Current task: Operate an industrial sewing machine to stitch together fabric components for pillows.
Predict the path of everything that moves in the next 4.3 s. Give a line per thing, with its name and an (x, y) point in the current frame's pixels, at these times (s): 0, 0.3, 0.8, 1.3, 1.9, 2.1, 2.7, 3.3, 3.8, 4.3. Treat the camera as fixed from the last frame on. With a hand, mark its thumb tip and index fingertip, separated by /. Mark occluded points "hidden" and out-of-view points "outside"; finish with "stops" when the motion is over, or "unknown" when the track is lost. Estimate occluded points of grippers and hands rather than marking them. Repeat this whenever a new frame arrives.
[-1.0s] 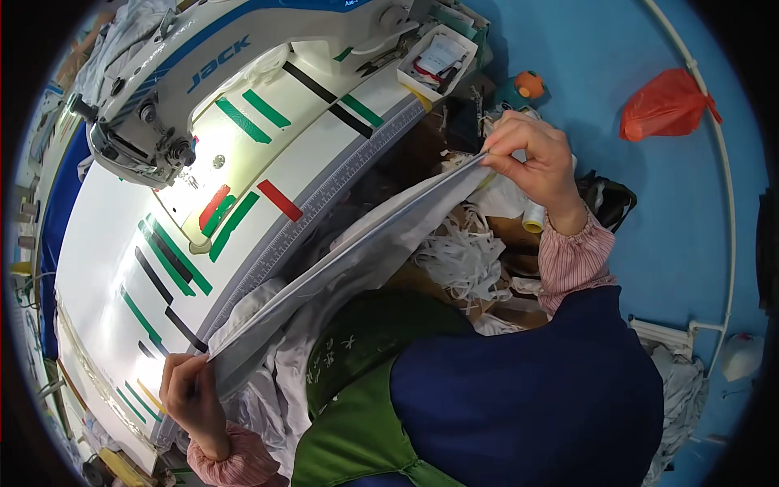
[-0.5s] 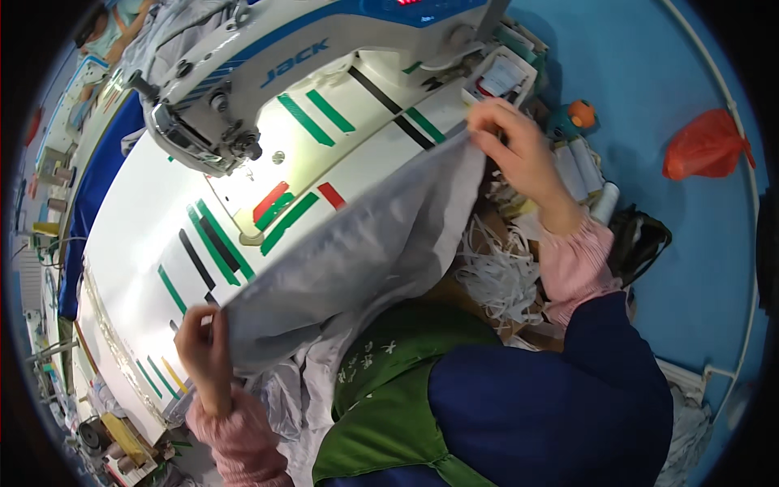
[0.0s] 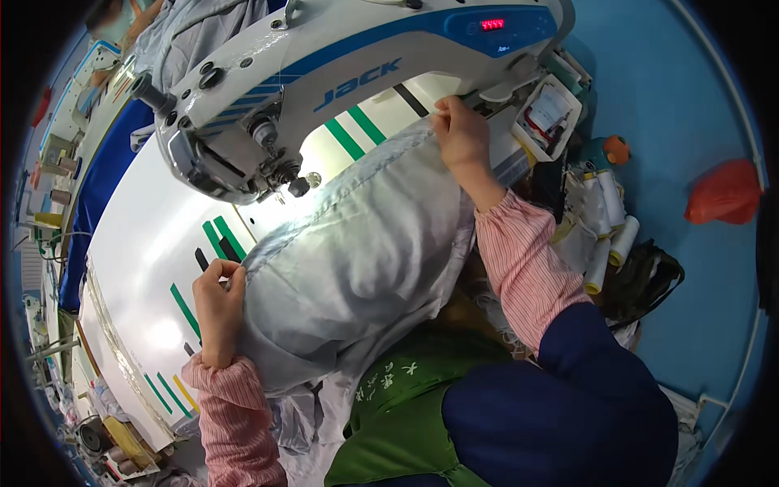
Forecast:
light grey pillow cover fabric: (357, 253) (354, 252) (345, 265) (345, 269) (348, 266) (352, 265) (328, 290) (324, 292) (315, 292) (324, 289)
left hand: (239, 270)/(237, 272) (240, 269)/(238, 271) (244, 262)/(242, 263) (245, 261)/(242, 250) (246, 267)/(259, 246) (246, 268)/(263, 246) (247, 272)/(263, 247) (257, 281)/(260, 250) (260, 283)/(263, 262) (257, 283)/(258, 257)
right hand: (433, 116)/(439, 106) (435, 116)/(438, 106) (448, 112)/(446, 100) (448, 112)/(446, 102) (449, 111)/(448, 101) (449, 112)/(447, 102) (301, 254)/(276, 248) (302, 259)/(278, 250) (304, 258)/(280, 249) (290, 242)/(270, 232)

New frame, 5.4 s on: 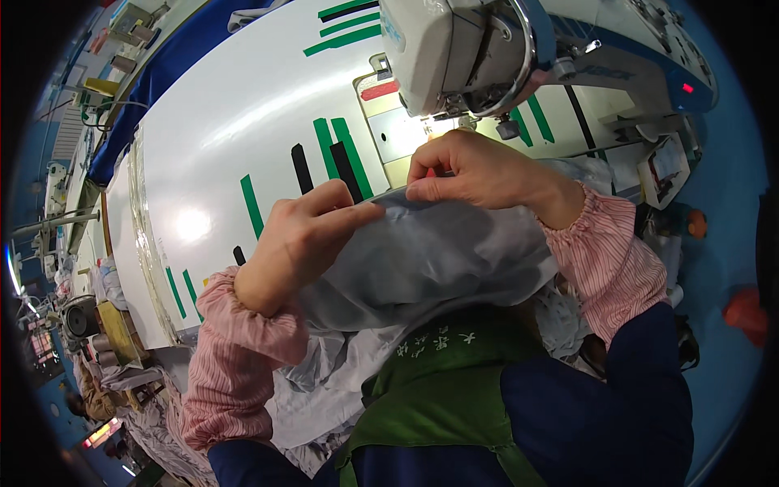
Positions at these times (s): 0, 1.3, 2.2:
light grey pillow cover fabric: (432, 256) (426, 255) (451, 233)
left hand: (347, 223)/(375, 206) (351, 204)/(375, 180) (353, 193)/(381, 168)
right hand: (412, 202)/(421, 196) (394, 168)/(411, 160) (483, 147)/(492, 134)

